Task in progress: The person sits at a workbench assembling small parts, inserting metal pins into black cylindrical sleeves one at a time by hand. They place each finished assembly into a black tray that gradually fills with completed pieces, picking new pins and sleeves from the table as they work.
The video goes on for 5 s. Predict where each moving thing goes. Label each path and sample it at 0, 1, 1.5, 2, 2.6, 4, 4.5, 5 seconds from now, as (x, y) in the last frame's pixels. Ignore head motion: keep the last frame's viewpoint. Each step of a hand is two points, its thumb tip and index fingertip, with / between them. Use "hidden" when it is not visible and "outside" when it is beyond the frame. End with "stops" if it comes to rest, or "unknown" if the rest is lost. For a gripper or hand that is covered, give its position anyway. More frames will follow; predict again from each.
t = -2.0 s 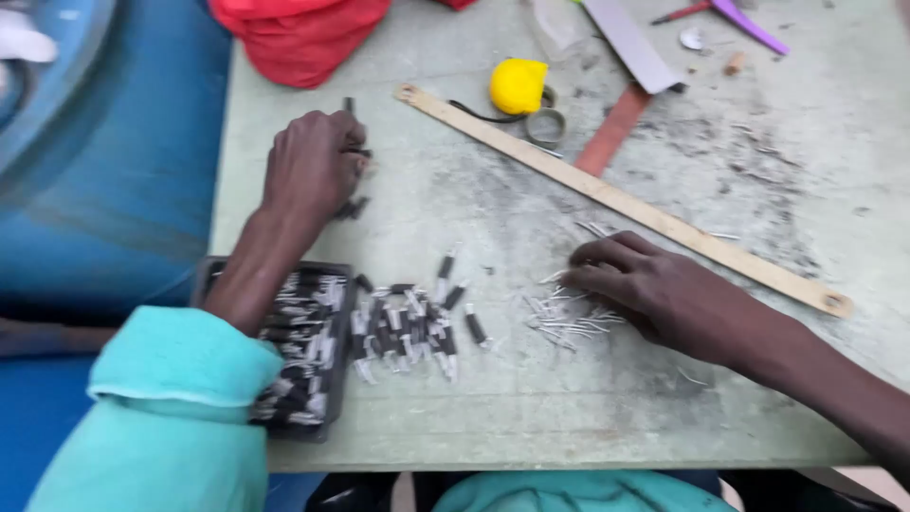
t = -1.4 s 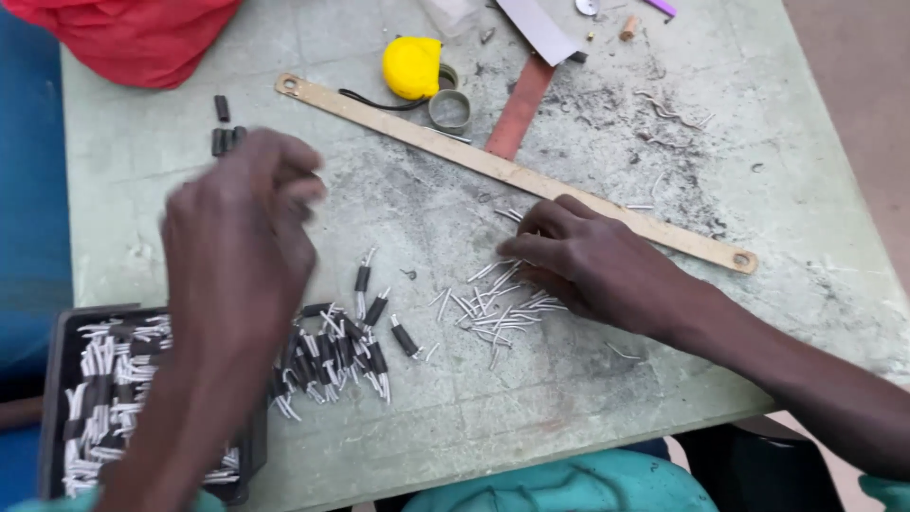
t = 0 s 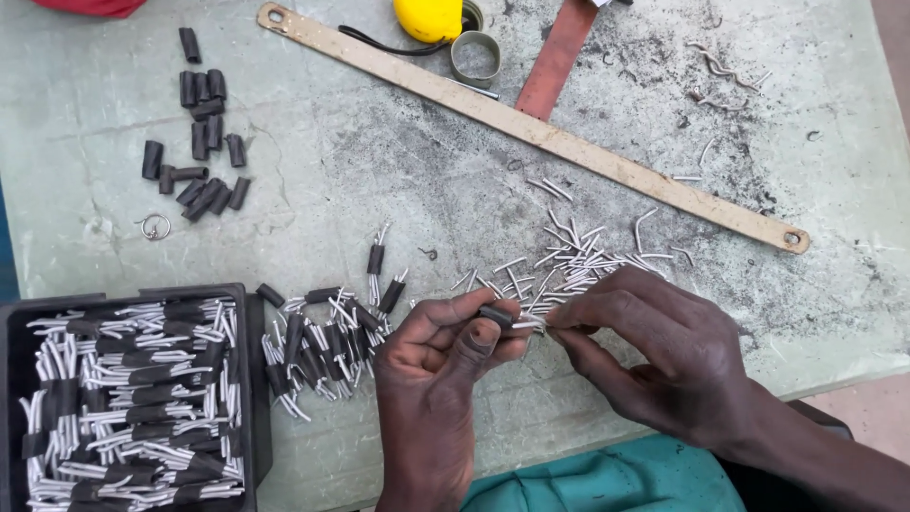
black cylindrical sleeve: (495, 316) (527, 334) (486, 308) (478, 306) (488, 311) (489, 310) (500, 314) (525, 331)
metal pin: (526, 324) (546, 340) hidden hidden hidden hidden hidden hidden
metal pin: hidden hidden hidden hidden hidden hidden (529, 313) (543, 331)
left hand: (492, 320)/(490, 295) (522, 334)/(524, 320) (484, 309)/(473, 298) (478, 307)/(468, 296) (485, 316)/(473, 309) (474, 311)/(471, 304) (488, 318)/(482, 313) (509, 332)/(508, 327)
right hand: (556, 333)/(555, 315) (548, 355)/(569, 334) (565, 266)/(549, 247) (530, 288)/(529, 275) (542, 327)/(539, 313) (551, 280)/(538, 262) (550, 325)/(542, 307) (539, 355)/(559, 335)

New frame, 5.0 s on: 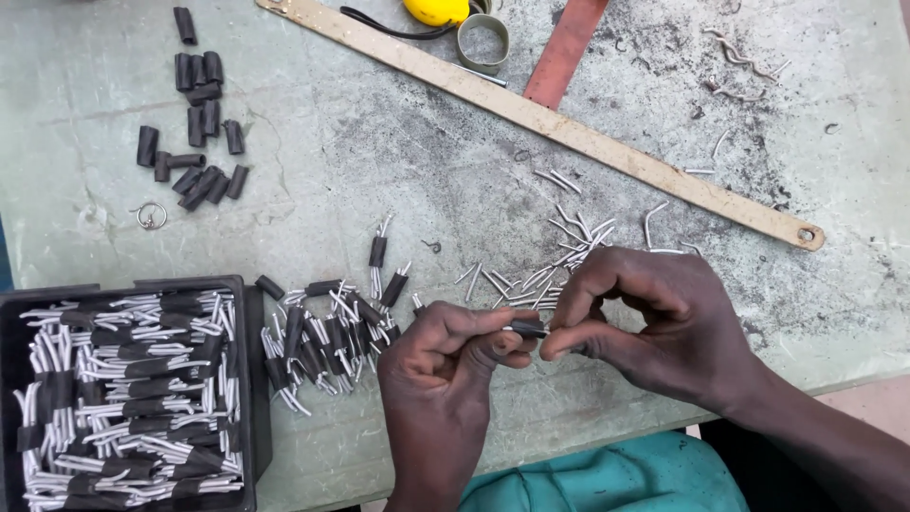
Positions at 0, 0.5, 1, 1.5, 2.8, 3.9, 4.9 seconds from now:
black cylindrical sleeve: (528, 329) (467, 305) (466, 302) (500, 319) (551, 323) (352, 266) (352, 266)
black cylindrical sleeve: (235, 137) (235, 137) (235, 137) (235, 137) (235, 137) hidden (492, 328)
left hand: (511, 330)/(510, 324) (458, 306)/(449, 298) (457, 303)/(446, 298) (488, 317)/(478, 314) (535, 345)/(517, 326) (438, 324)/(416, 288) (497, 326)/(487, 313)
right hand: (541, 355)/(563, 334) (596, 261)/(595, 252) (552, 300)/(547, 290) (558, 334)/(557, 312) (551, 350)/(541, 319) (276, 142)/(309, 162) (578, 290)/(566, 258)

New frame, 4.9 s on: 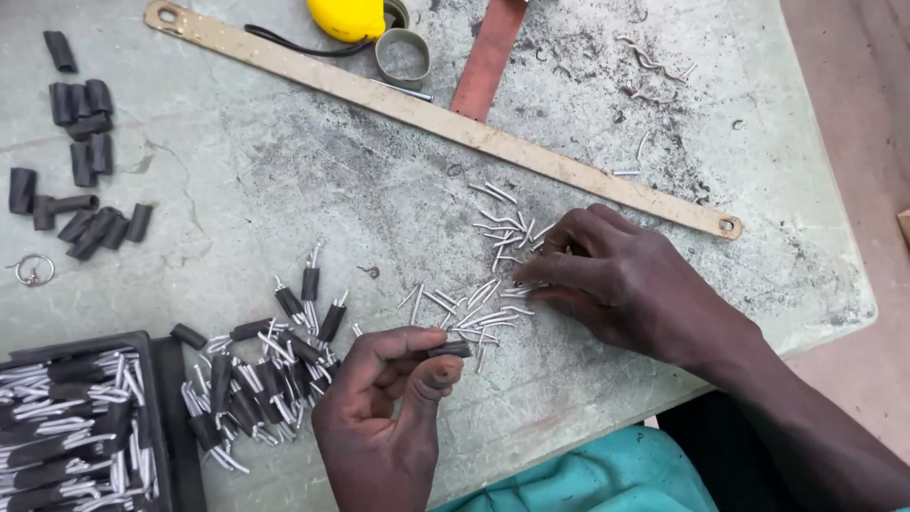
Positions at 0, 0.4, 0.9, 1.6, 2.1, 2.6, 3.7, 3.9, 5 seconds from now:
black cylindrical sleeve: (449, 350) (449, 345) (480, 356) (480, 356) (486, 361) (487, 365) (443, 341) (446, 341) (487, 369)
metal pin: hidden (531, 278) (499, 349) (493, 353) hidden hidden hidden hidden hidden
metal pin: hidden hidden hidden hidden hidden hidden (483, 330) (491, 322) (491, 374)
left hand: (449, 354)/(439, 339) (451, 355)/(441, 337) (470, 366)/(469, 349) (469, 367)/(465, 356) (479, 375)/(472, 364) (472, 372)/(473, 362) (427, 353)/(424, 341) (430, 356)/(429, 343) (449, 374)/(471, 370)
right hand: (529, 305)/(514, 274) (529, 285)/(532, 266) (514, 362)/(500, 339) (536, 346)/(509, 356) (539, 351)/(539, 359) (533, 374)/(534, 360) (496, 323)/(507, 321) (510, 324)/(514, 320) (513, 359)/(504, 367)

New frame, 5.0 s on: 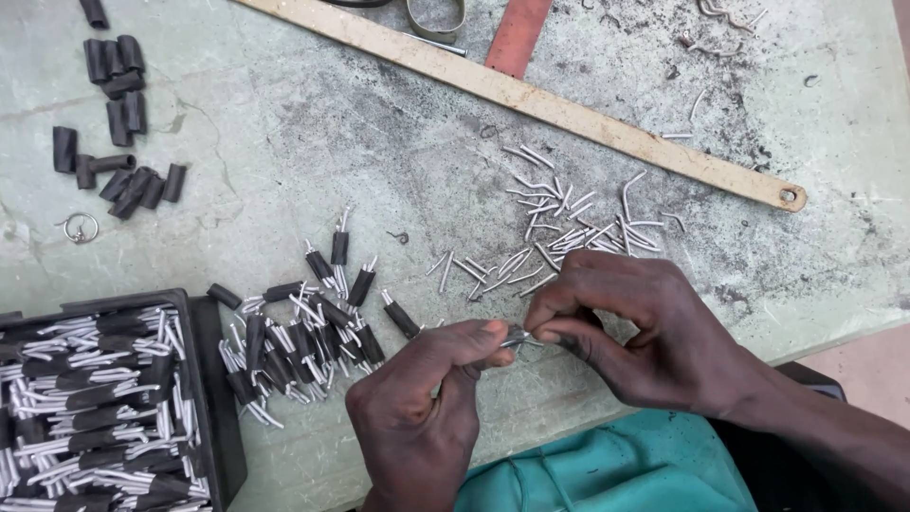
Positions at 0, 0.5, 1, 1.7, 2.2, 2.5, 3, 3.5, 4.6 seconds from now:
black cylindrical sleeve: (512, 337) (507, 336) (500, 337) (506, 322) (522, 336) (511, 322) (463, 308) (490, 322) (510, 333)
left hand: (473, 339)/(497, 336) (493, 340)/(501, 338) (481, 329)/(502, 306) (487, 337)/(501, 294) (514, 341)/(517, 335) (508, 335)/(502, 321) (446, 316)/(452, 294) (476, 329)/(482, 319) (502, 333)/(506, 323)
right hand: (541, 326)/(531, 334) (525, 343)/(522, 311) (517, 349)/(523, 328) (532, 331)/(523, 319) (539, 343)/(527, 324) (550, 309)/(531, 287) (563, 306)/(537, 294) (549, 317)/(529, 301) (526, 333)/(532, 332)

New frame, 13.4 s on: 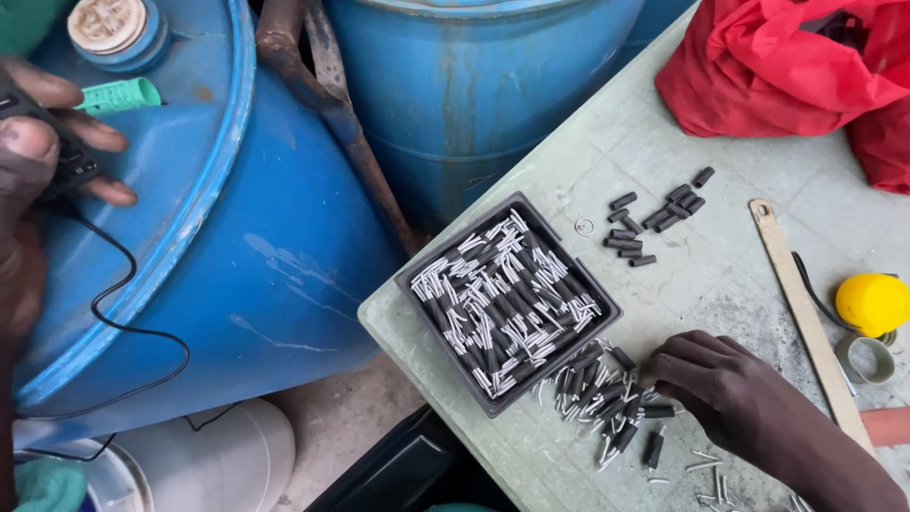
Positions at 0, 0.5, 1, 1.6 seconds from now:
black keypad mobile phone: (34, 139) (54, 158) (58, 138) (6, 83)
left hand: (43, 126)/(73, 97) outside/(72, 88) (49, 103)/(78, 76) (107, 98)/(80, 93)
right hand: (661, 387)/(638, 385) (682, 351)/(658, 324) (529, 270)/(535, 244) (717, 340)/(719, 318)

